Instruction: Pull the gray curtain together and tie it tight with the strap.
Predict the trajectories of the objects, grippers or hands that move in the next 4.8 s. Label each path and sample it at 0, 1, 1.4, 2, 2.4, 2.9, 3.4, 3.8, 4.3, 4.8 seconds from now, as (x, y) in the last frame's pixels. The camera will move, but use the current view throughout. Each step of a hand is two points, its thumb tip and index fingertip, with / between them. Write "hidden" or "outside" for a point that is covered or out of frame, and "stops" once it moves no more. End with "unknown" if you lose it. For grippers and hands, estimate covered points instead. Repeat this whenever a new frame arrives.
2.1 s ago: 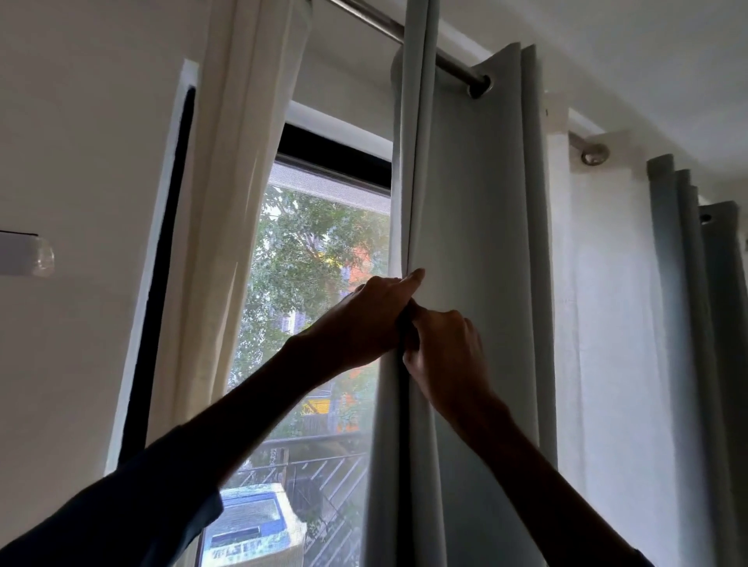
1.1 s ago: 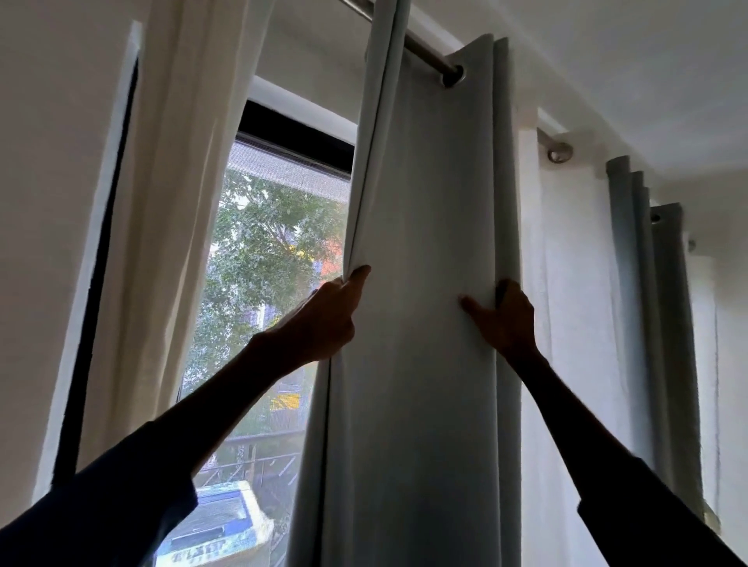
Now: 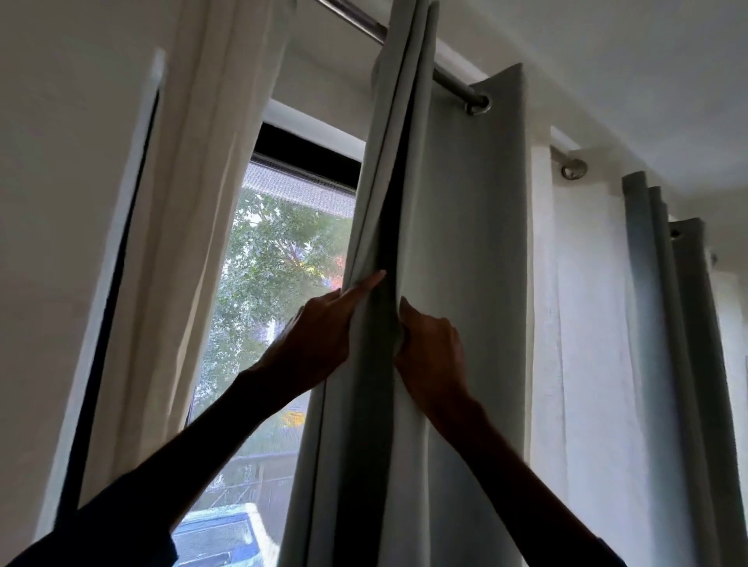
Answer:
gray curtain: (415, 327) (433, 343) (427, 346) (435, 350) (425, 337) (362, 340) (399, 347) (390, 363) (392, 371) (384, 369)
left hand: (341, 313)/(379, 262) (384, 343)/(402, 282) (405, 333)/(399, 284) (370, 341)/(398, 291) (357, 339)/(388, 290) (353, 321)/(361, 315) (368, 342)/(407, 279) (381, 364)/(411, 293) (396, 360)/(411, 307) (373, 350)/(397, 314)
right hand: (397, 332)/(393, 297) (382, 375)/(376, 341) (368, 408)/(370, 408) (493, 318)/(522, 308) (480, 307)/(496, 320) (340, 284)/(342, 284) (416, 361)/(410, 368) (385, 363)/(383, 370) (380, 391)/(384, 387) (408, 374)/(417, 355)

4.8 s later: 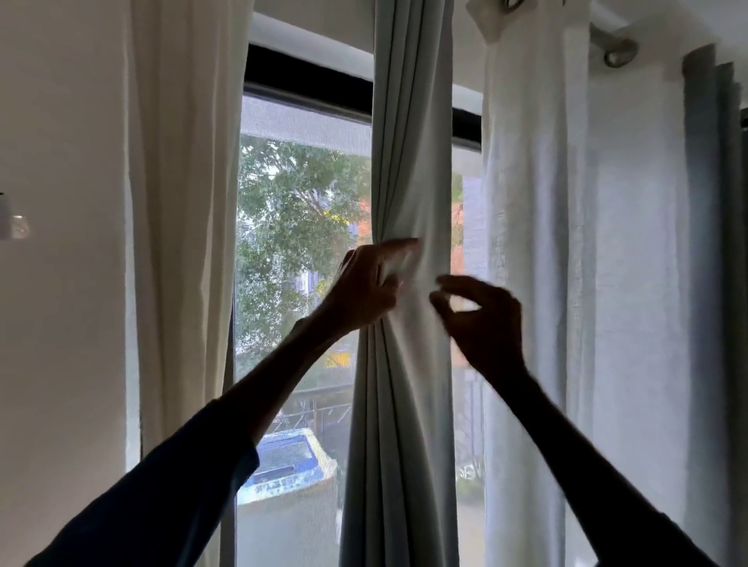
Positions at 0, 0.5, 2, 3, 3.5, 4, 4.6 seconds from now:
gray curtain: (407, 292) (411, 311) (406, 536) (419, 526) (409, 514) (397, 530) (398, 521)
left hand: (394, 274)/(416, 236) (393, 278)/(401, 236) outside outside outside outside outside
right hand: (431, 295)/(440, 277) (431, 295)/(406, 296) outside outside outside outside outside

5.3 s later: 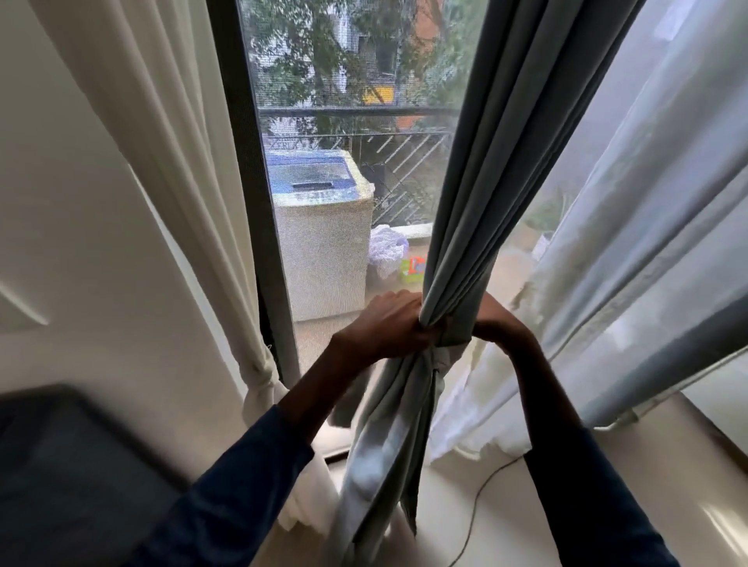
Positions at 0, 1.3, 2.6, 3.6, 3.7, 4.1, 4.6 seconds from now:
gray curtain: (473, 222) (429, 190) (460, 198) (463, 190) (457, 193) (458, 201) (461, 211)
gray fabric tie strap: (450, 351) (435, 317) (450, 332) (429, 334) (425, 330) (427, 334) (427, 336)
left hand: (441, 317)/(429, 309) (404, 263)/(399, 270) (445, 288)/(430, 302) (442, 274)/(436, 286) (439, 272)/(430, 291) (439, 274)/(429, 292) (441, 313)/(430, 302)
right hand: (436, 322)/(433, 298) (477, 340)/(456, 337) (479, 307)/(475, 282) (451, 319)/(444, 301) (441, 314)/(436, 299) (437, 324)/(439, 333) (431, 344)/(434, 341)

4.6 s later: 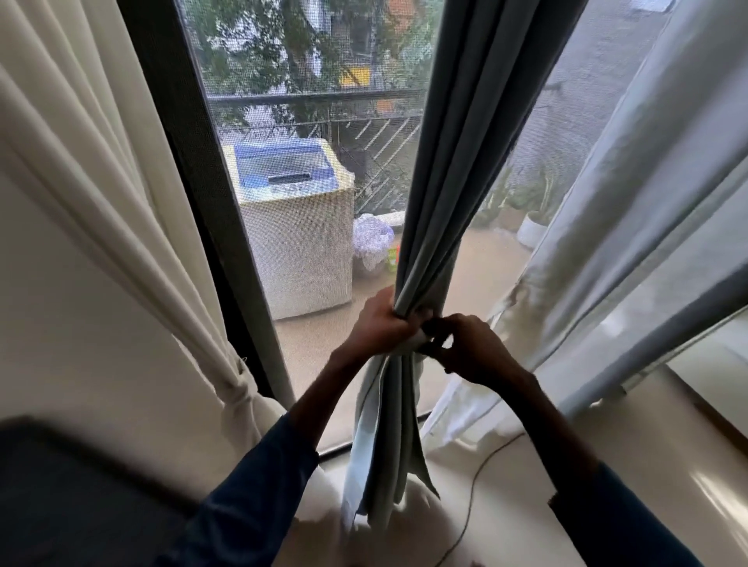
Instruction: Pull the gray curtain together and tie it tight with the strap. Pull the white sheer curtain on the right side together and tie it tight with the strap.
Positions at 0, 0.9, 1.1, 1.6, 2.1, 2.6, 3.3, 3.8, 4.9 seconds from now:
gray curtain: (444, 205) (433, 215) (443, 213) (469, 215) hidden hidden hidden hidden hidden
gray fabric tie strap: (415, 339) (415, 338) (418, 346) (427, 335) (433, 332) hidden hidden hidden hidden
left hand: (429, 314)/(416, 302) (420, 311)/(421, 315) (432, 312)/(424, 320) (435, 343)/(395, 328) (543, 329)/(518, 340) outside unknown
right hand: (420, 348)/(422, 344) (427, 353)/(419, 341) (430, 363)/(422, 354) (446, 357)/(442, 349) (557, 312)/(554, 302) outside unknown

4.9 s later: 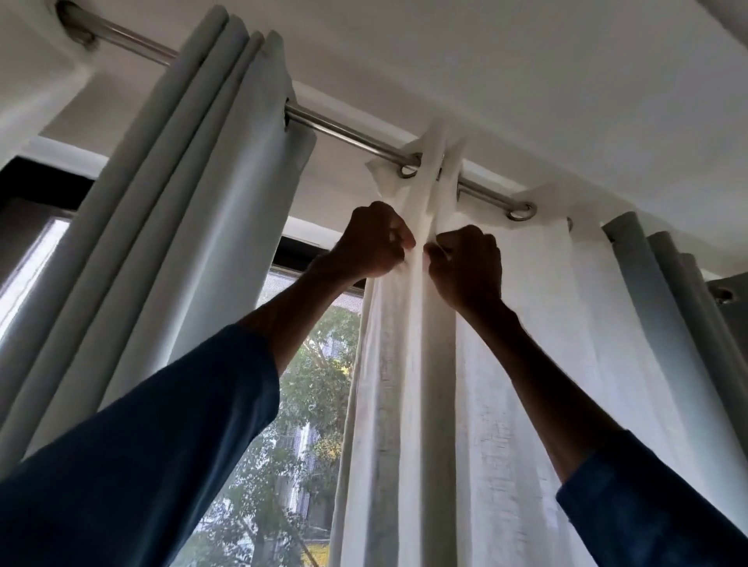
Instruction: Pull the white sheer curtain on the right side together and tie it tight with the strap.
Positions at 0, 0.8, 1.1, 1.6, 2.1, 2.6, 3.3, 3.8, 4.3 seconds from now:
white sheer curtain: (485, 374) (500, 401) (501, 400) (496, 393) (460, 389) (481, 405) (490, 408) (469, 395) (368, 394)
left hand: (389, 245)/(407, 247) (456, 300)/(462, 292) (466, 287)/(449, 291) (433, 295)/(449, 287) (400, 285)/(417, 276) (430, 317)/(466, 283) (442, 313)/(454, 301) (429, 312)/(442, 299) (370, 291)/(370, 287)
right hand: (435, 246)/(454, 271) (459, 298)/(459, 306) (533, 286)/(556, 278) (529, 320)/(529, 331) (442, 295)/(453, 314) (456, 319)/(481, 339) (497, 335)/(506, 325) (521, 332)/(530, 351) (391, 290)/(390, 280)

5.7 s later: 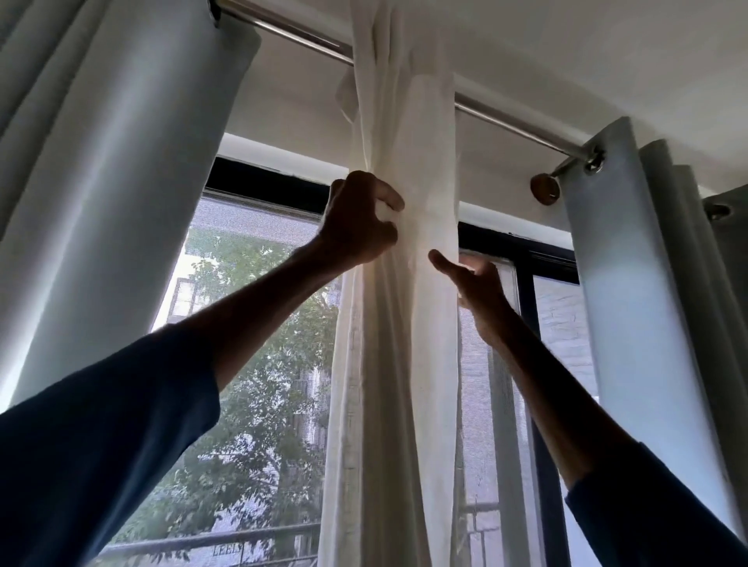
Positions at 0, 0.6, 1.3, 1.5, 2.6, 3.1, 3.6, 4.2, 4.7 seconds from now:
white sheer curtain: (397, 310) (397, 324) (392, 337) (392, 342) (388, 515) outside outside outside outside
left hand: (389, 225)/(401, 210) (395, 255)/(440, 194) (397, 262)/(402, 243) (389, 258)/(395, 229) (374, 478)/(342, 464) outside outside outside outside
right hand: (424, 251)/(440, 266) (421, 280)/(431, 245) (406, 287)/(420, 268) (398, 279)/(396, 276) (392, 504)/(410, 488) outside outside outside outside

